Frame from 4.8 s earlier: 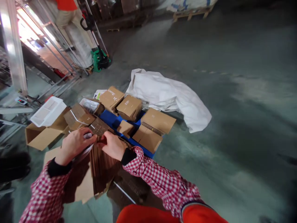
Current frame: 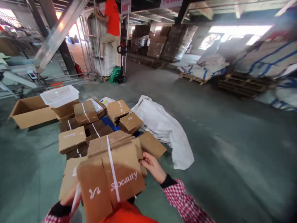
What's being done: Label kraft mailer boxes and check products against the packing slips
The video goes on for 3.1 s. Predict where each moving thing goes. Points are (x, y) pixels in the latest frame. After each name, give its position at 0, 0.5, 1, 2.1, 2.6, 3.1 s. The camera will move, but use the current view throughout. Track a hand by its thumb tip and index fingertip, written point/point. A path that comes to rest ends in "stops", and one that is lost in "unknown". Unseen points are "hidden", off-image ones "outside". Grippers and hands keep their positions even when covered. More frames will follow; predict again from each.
strapped bundle of flat kraft boxes: (113, 175) (106, 149) (105, 138) (108, 136) (107, 136) (108, 139)
white paper packing slip: hidden hidden hidden (95, 176) (93, 175) (89, 178)
right hand: (139, 159)/(141, 161) (135, 164)/(135, 160) (125, 157)/(124, 155) (127, 154)/(127, 155) (126, 154)/(126, 156) (127, 158)/(128, 159)

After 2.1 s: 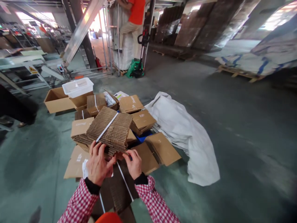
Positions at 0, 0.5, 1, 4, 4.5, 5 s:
strapped bundle of flat kraft boxes: (109, 130) (106, 131) (102, 136) (119, 185) (109, 185) (109, 185)
flat kraft mailer boxes with Sbeauty logo: hidden hidden hidden hidden (164, 199) (62, 209)
small stack of flat kraft mailer boxes: (77, 163) (77, 163) (77, 163) (77, 163) (59, 194) outside
white paper packing slip: (86, 168) (85, 166) (81, 168) outside outside outside
left hand: (113, 153)/(106, 145) (114, 153)/(105, 145) (111, 157)/(104, 147) (99, 193)/(98, 197) unknown

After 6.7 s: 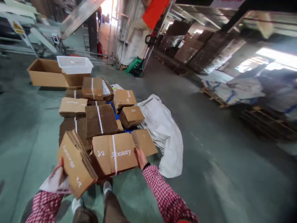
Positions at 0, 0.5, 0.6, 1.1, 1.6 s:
strapped bundle of flat kraft boxes: (115, 154) (110, 152) (106, 157) outside hidden
right hand: (140, 145)/(133, 149) (111, 162)/(103, 169) (103, 172)/(99, 178) outside unknown

